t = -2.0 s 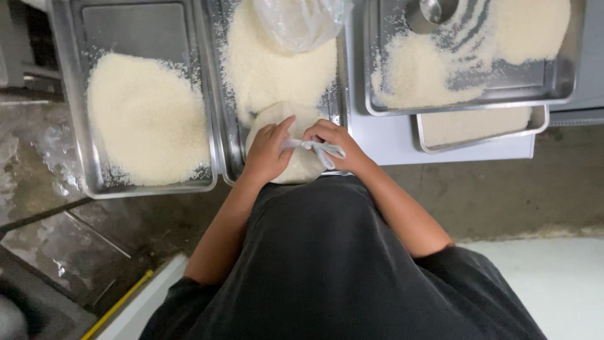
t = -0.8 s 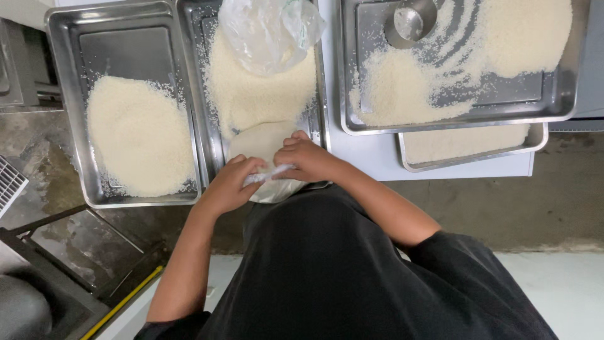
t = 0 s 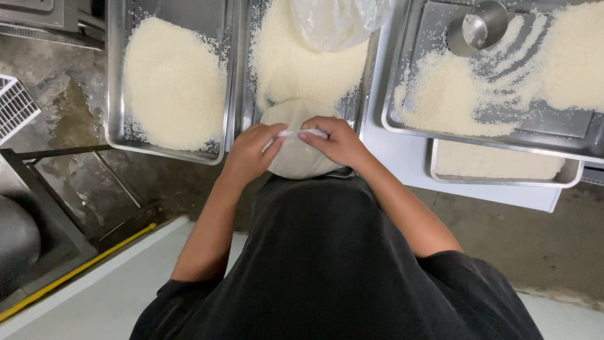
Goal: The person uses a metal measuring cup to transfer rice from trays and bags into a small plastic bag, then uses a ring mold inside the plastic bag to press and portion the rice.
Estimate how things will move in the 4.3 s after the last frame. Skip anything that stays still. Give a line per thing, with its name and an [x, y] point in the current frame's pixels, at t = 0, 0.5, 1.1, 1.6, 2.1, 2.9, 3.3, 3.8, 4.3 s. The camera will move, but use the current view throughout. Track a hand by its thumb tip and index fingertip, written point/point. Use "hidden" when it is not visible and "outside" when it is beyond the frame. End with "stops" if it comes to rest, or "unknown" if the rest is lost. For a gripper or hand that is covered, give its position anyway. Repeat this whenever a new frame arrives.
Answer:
plastic bag full of rice: [300, 138] [288, 147] [285, 151] [285, 146] [286, 140] [301, 132] [297, 133] [299, 135] [282, 142]
metal measuring cup: [478, 28] [478, 28] [478, 28] [478, 28] [478, 28] [478, 28] [483, 37] [502, 35] [287, 137]
left hand: [283, 139]/[284, 127] [286, 146]/[289, 132] [260, 140]/[260, 133] [278, 152]/[284, 140] [269, 168]/[261, 164] [260, 151]/[261, 137] [270, 145]/[259, 139] [263, 134]/[253, 121] [261, 116]/[253, 115]
right hand: [301, 137]/[301, 132] [294, 142]/[289, 133] [346, 125]/[344, 138] [326, 150]/[332, 157] [340, 147]/[347, 151] [450, 48]/[474, 34] [503, 46]/[495, 50] [506, 55]/[509, 38] [300, 147]/[313, 139]

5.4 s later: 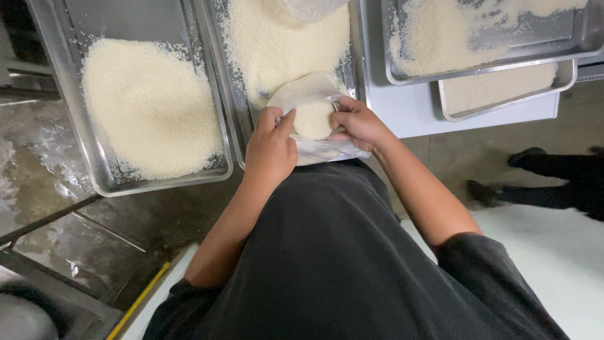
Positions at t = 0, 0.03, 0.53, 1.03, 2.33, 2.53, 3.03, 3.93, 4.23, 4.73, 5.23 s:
metal measuring cup: [314, 120] [315, 120] [366, 95] outside [316, 98] [312, 105] [302, 122] [479, 27] outside outside [344, 23]
left hand: [288, 139]/[293, 112] [288, 139]/[294, 110] [286, 136]/[288, 103] [299, 140]/[295, 117] [288, 132]/[293, 103] [291, 132]/[296, 102] [282, 137]/[283, 104] [292, 135]/[292, 105] [293, 145]/[290, 116] [297, 145]/[294, 117] [270, 151]/[262, 135]
right hand: [330, 120]/[321, 104] [330, 121]/[320, 104] [393, 107]/[367, 71] [519, 16]/[549, 3] [315, 123]/[309, 96] [299, 131]/[296, 117] [318, 119]/[317, 118] [489, 46]/[503, 10] [525, 21]/outside outside [368, 23]/outside

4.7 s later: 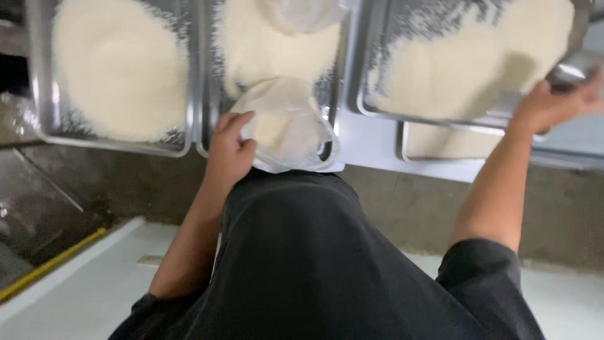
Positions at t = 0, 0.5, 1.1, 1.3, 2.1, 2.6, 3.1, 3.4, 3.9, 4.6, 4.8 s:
plastic bag full of rice: [283, 126] [272, 128] [268, 129] [268, 129] [268, 129] [258, 119] [254, 117] [250, 117] [251, 114] [244, 116] [242, 117]
metal measuring cup: [573, 72] [319, 39] [218, 52] stops
nearly empty clear plastic bag: [310, 13] [310, 13] [310, 13] outside [305, 33] [308, 122] [300, 127] [304, 116] [327, 122] [319, 116] [321, 117]
left hand: [248, 140]/[251, 112] [214, 138]/[210, 120] [192, 119]/[189, 109] [204, 100]/[199, 86] [343, 95]/[347, 82] [326, 162]/[348, 120] [311, 166]/[329, 138] [312, 168]/[322, 135] [269, 126]/[259, 101] [238, 130]/[262, 111] [243, 138]/[261, 132]
right hand: [546, 81]/[589, 61] [340, 45]/[339, 13] outside outside [396, 123]/[457, 35] [316, 138]/[347, 100] [324, 132]/[353, 95] [321, 129]/[349, 95] [314, 128]/[335, 94] [318, 134]/[333, 101] [321, 134]/[334, 100]

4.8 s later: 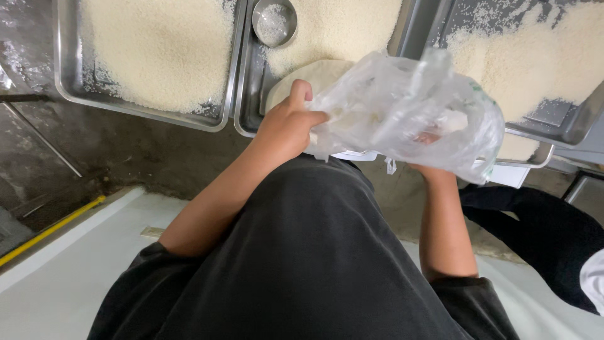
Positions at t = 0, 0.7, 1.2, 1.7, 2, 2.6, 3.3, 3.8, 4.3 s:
plastic bag full of rice: [316, 102] [311, 103] [309, 104] [305, 104] [304, 110] hidden hidden [321, 118] [318, 118]
nearly empty clear plastic bag: [406, 113] [382, 150] [371, 145] [358, 123] [338, 115] [319, 107] [316, 107] [348, 73] [364, 73]
left hand: [305, 124]/[326, 120] [296, 127]/[297, 126] [294, 119]/[293, 118] [316, 123]/[307, 85] [313, 108]/[317, 87] [311, 100]/[326, 87] [315, 103]/[321, 89] [311, 106]/[312, 105] [300, 112]/[311, 97]
right hand: [389, 128]/[407, 94] [392, 147]/[404, 118] [387, 144]/[387, 136] [404, 141]/[397, 112] [403, 130]/[392, 104] [396, 126]/[383, 105] [376, 132]/[367, 108] [394, 97]/[385, 89] [408, 98]/[402, 64]

